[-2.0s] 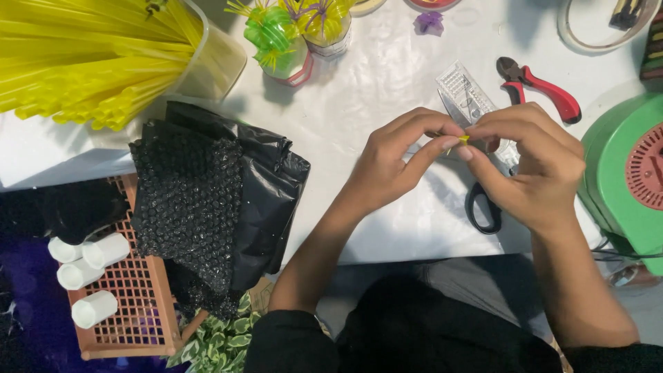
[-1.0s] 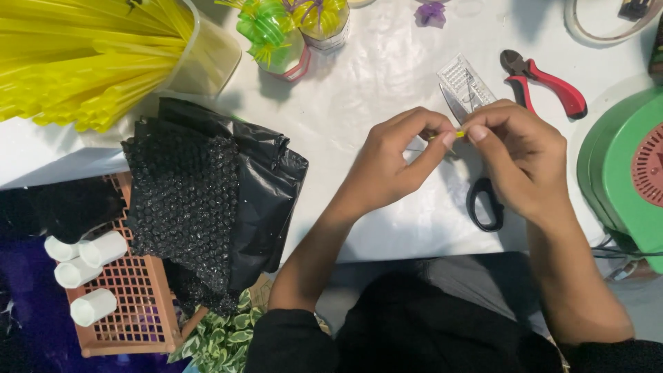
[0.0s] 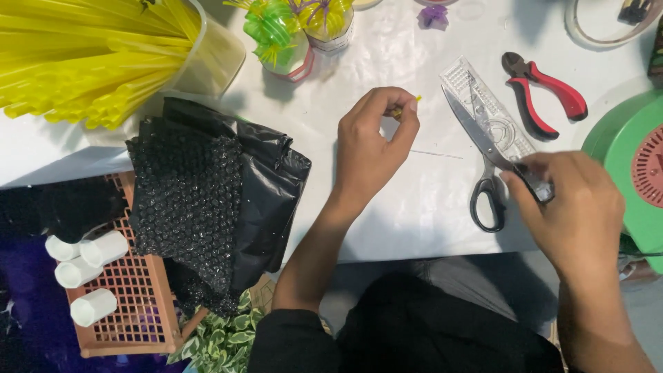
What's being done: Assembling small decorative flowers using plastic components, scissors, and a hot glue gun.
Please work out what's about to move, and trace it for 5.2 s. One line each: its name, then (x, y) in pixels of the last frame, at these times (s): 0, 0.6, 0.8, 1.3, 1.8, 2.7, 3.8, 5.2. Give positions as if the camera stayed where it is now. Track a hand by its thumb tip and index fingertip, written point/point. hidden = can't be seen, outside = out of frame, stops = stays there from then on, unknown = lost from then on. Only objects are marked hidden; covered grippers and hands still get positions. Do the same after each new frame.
small yellow fringed plastic flower piece: (413, 102) (416, 101) (415, 101) (422, 106) (450, 122) (453, 130) (456, 123) (459, 131)
black-handled scissors: (490, 153) (490, 153) (492, 154) (502, 184) (476, 186) (460, 161) (503, 142) (464, 103)
clear plastic stencil ruler: (497, 130) (491, 101) stops
left hand: (406, 109)/(409, 108) (408, 110)/(410, 110) (407, 108)/(409, 108) (417, 111)/(417, 118) (444, 129)/(445, 137) (450, 140)/(445, 147) (447, 128)/(463, 134) (450, 125)/(455, 133)
right hand: (509, 174)/(529, 164) (501, 186)/(530, 168) (484, 204)/(535, 164) (527, 222)/(528, 204) (520, 264)/(484, 251) (499, 237)/(472, 232) (497, 217)/(533, 187) (469, 130)/(475, 132)

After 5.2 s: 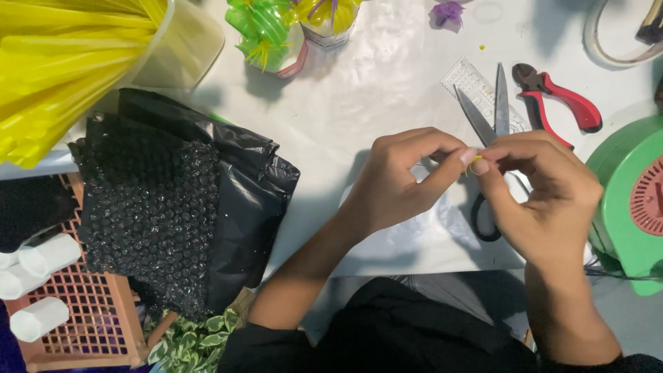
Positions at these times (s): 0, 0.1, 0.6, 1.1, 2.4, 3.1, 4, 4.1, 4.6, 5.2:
small yellow fringed plastic flower piece: (473, 161) (468, 157) (515, 134) (484, 142) (474, 140) (474, 140) (474, 140) (474, 140) (476, 155) (455, 164)
left hand: (465, 155)/(469, 163) (455, 138)/(470, 148) (435, 120)/(429, 98) (446, 131)/(442, 120) (446, 126)/(442, 126) (407, 138)/(440, 107) (478, 148)/(484, 153) (479, 153)/(487, 159) (446, 206)/(473, 176) (462, 155)/(473, 142)
right hand: (479, 155)/(486, 159) (483, 152)/(487, 157) (516, 140)/(522, 142) (486, 144)/(491, 147) (584, 118)/(560, 138) (454, 120)/(449, 111) (512, 148)/(529, 157) (505, 156)/(513, 151) (491, 148)/(493, 157) (481, 146)/(478, 148)

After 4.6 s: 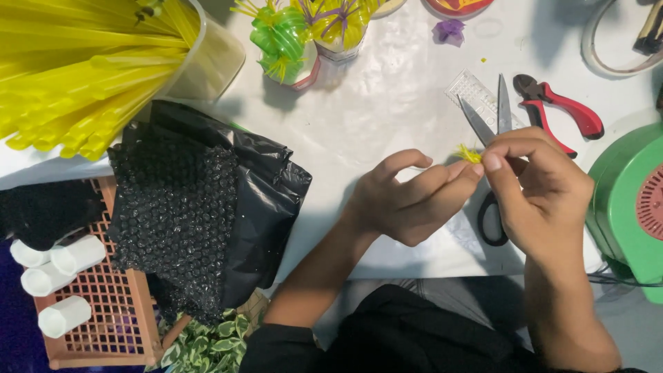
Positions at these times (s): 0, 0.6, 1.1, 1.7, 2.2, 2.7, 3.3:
small yellow fringed plastic flower piece: (470, 155) (450, 162) (462, 164) (453, 162) (465, 163) (489, 164) (459, 168)
left hand: (447, 205)/(473, 178) (462, 159)/(472, 146) (441, 155)/(463, 154) (477, 164)/(482, 132) (459, 160)/(473, 152) (431, 130)/(439, 116) (471, 168)/(478, 145)
right hand: (491, 153)/(493, 161) (481, 151)/(479, 153) (482, 149)/(475, 154) (481, 152)/(476, 154) (479, 152)/(476, 155) (502, 150)/(489, 156) (485, 154)/(482, 156)

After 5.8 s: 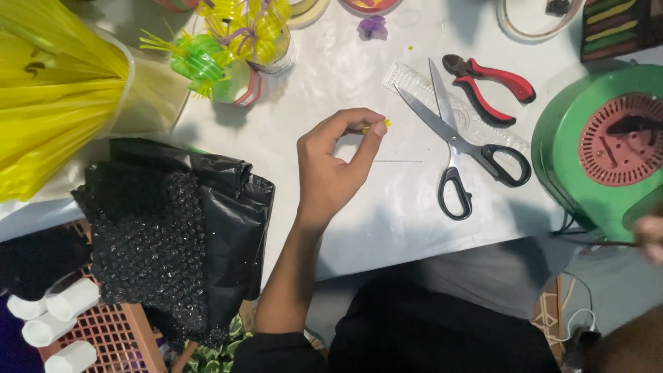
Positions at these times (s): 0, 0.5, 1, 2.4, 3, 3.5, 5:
small yellow fringed plastic flower piece: (383, 124) (386, 135) (391, 137) stops
black hot glue gun with red trigger: hidden (530, 149) (513, 139) (506, 149) (488, 146) stops
left hand: (379, 126)/(381, 123) (378, 139)/(387, 135) (385, 142)/(392, 135) stops

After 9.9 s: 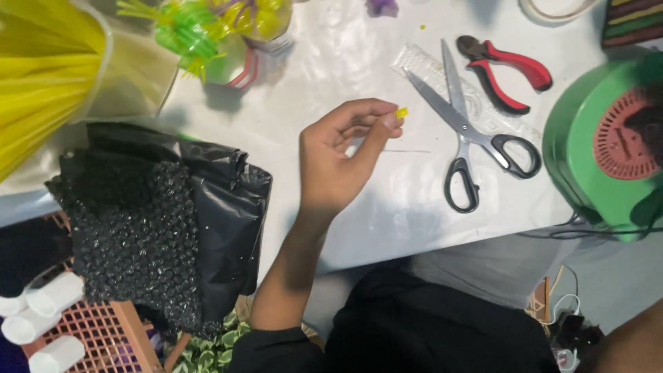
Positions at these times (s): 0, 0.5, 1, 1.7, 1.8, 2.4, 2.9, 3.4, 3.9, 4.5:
small yellow fringed plastic flower piece: (401, 113) (403, 119) (387, 110) (398, 125) (402, 128) (406, 134) stops
thin white wire stem: hidden hidden hidden (469, 123) (463, 122) (447, 131) (449, 135) (446, 135) (445, 135) (443, 130)
left hand: (393, 119)/(395, 114) (392, 126)/(398, 114) (377, 116)/(382, 109) (388, 134)/(395, 124) (392, 136)/(400, 128) (396, 141)/(406, 137) (398, 143)/(406, 136) (400, 144)/(407, 137) (397, 143)/(408, 136) (398, 138)/(407, 134)

